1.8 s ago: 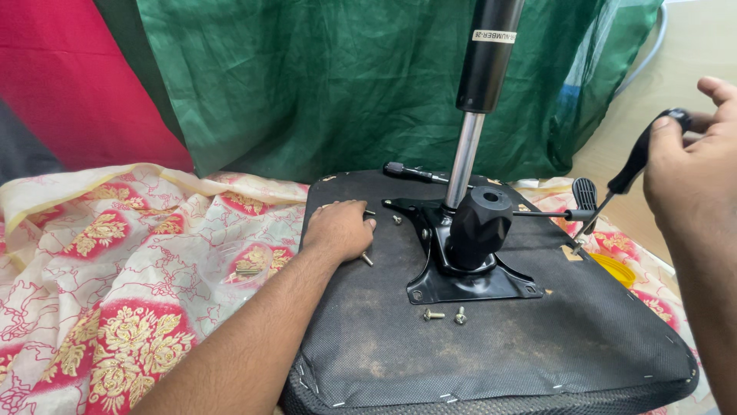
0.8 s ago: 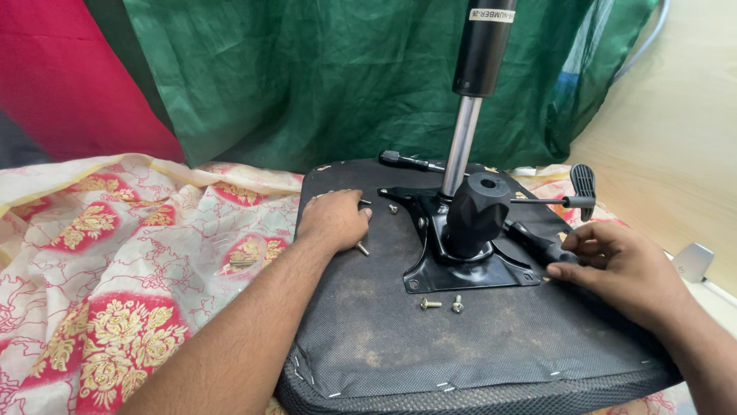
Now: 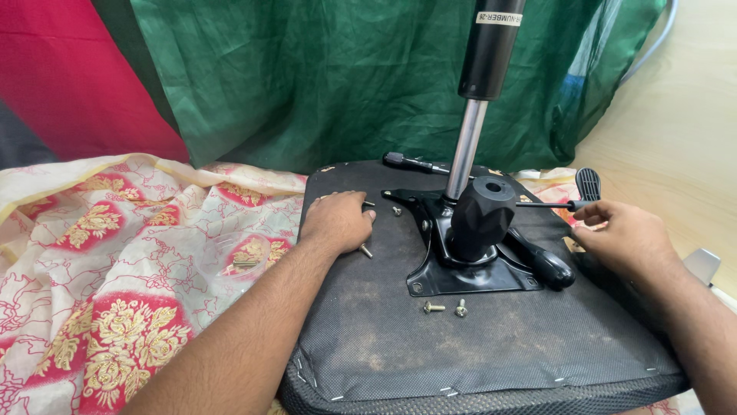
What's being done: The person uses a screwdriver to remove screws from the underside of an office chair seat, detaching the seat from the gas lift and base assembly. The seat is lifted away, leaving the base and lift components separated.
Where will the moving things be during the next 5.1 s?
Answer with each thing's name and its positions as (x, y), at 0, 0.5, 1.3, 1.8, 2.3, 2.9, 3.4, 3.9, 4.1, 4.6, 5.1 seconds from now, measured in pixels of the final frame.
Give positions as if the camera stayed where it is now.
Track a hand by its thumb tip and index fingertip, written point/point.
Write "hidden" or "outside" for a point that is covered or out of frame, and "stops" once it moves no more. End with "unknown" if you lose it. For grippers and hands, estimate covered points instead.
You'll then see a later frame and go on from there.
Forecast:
black-handled screwdriver: (530, 250) (530, 250) (526, 248) (556, 171) (537, 116) (495, 133) stops
silver screw: (572, 234) (568, 216) (530, 235) (503, 249) stops
right hand: (572, 234)/(581, 223) (569, 215)/(573, 210) (533, 274)/(543, 247) (575, 142)/(599, 116) (558, 70)/(581, 44) (508, 97)/(524, 74) (496, 95)/(506, 73) (493, 89)/(509, 74) (503, 90)/(513, 74) (504, 100)/(521, 80) (509, 99)/(514, 72)

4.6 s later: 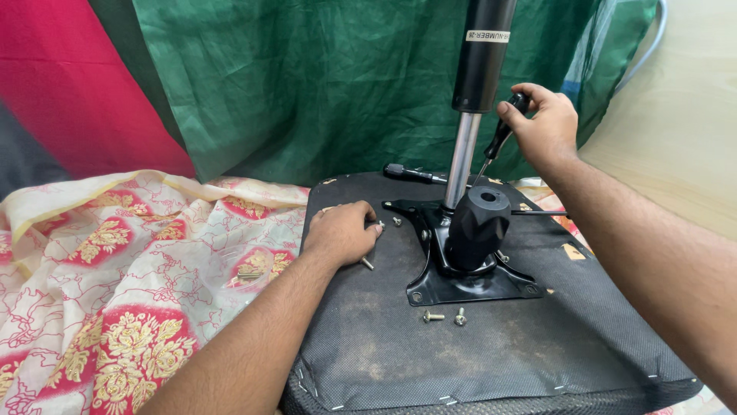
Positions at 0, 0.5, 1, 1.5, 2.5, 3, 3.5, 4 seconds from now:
right hand: (501, 110)/(517, 90) (506, 109)/(510, 82) (492, 106)/(510, 90) (487, 105)/(497, 87) (502, 105)/(515, 75) (501, 102)/(512, 82) (497, 103)/(505, 81) (497, 104)/(506, 84)

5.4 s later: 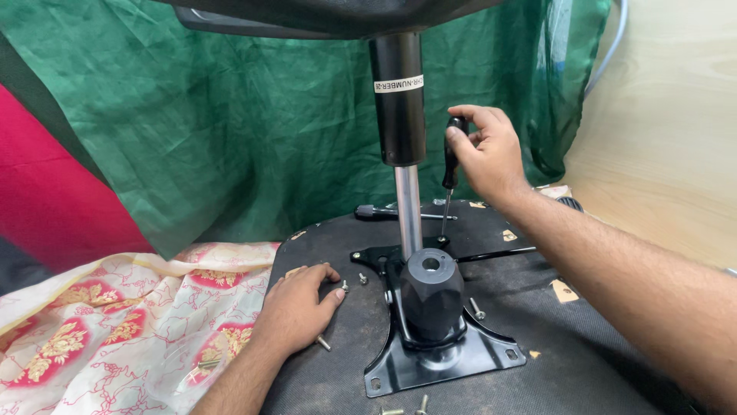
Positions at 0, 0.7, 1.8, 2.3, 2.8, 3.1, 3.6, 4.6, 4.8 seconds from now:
right hand: (451, 133)/(454, 112) (440, 134)/(453, 116) (450, 130)/(448, 115) (454, 130)/(456, 109) (453, 134)/(460, 107) (445, 138)/(456, 114) (448, 136)/(452, 111) (454, 142)/(469, 105) (453, 139)/(461, 112)

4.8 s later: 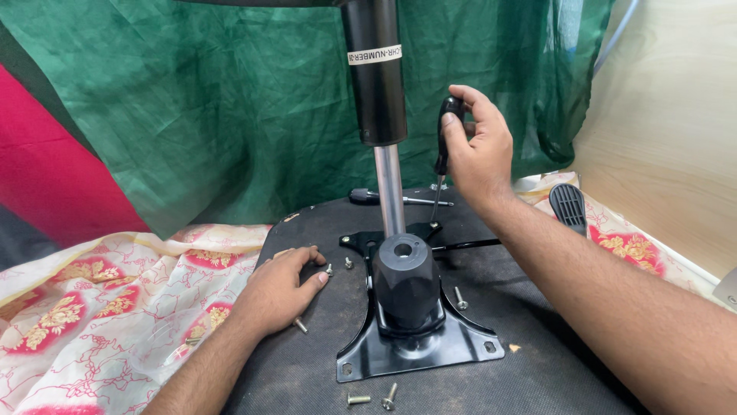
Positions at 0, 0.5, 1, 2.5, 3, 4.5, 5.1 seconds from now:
right hand: (445, 116)/(453, 86) (442, 121)/(454, 86) (440, 123)/(448, 89) (433, 130)/(446, 94) stops

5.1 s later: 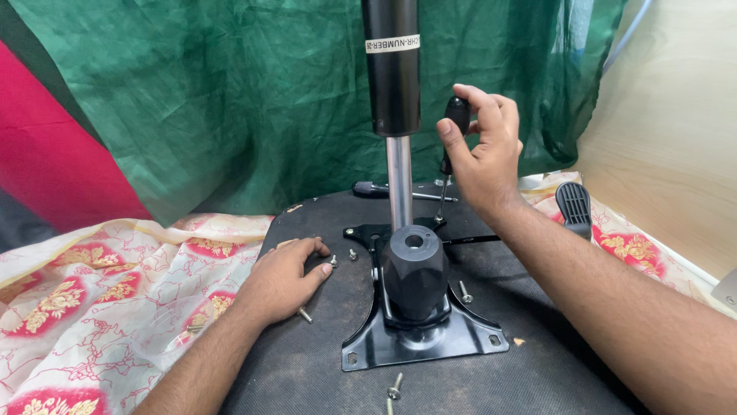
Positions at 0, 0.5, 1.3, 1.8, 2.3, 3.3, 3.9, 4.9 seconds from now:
right hand: (446, 124)/(463, 86) (441, 123)/(459, 89) (425, 108)/(431, 82) (429, 110)/(434, 86) (426, 109)/(429, 86) (434, 105)/(441, 84) stops

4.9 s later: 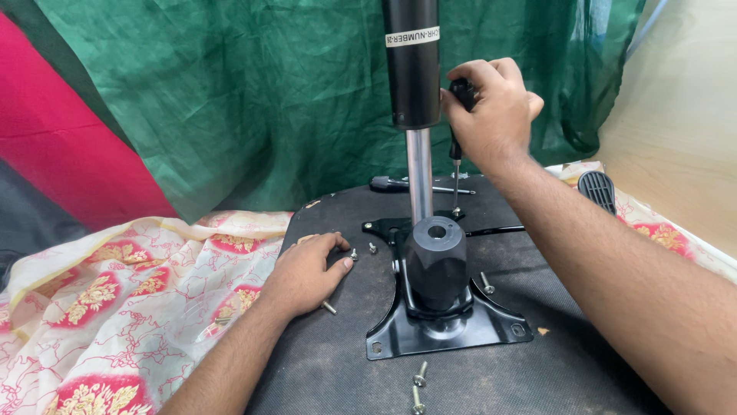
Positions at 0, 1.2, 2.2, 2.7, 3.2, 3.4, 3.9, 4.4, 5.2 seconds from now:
black-handled screwdriver: (456, 145) (459, 145) (457, 146) (454, 147) (459, 139) (469, 142) (435, 199) (412, 205) (412, 205)
right hand: (446, 96)/(454, 79) (444, 100)/(456, 76) (460, 94)/(461, 66) (447, 104)/(458, 78) (467, 95)/(476, 71) (486, 105)/(500, 89) (456, 183)/(467, 181) (452, 216)/(451, 184) (453, 216)/(453, 185)

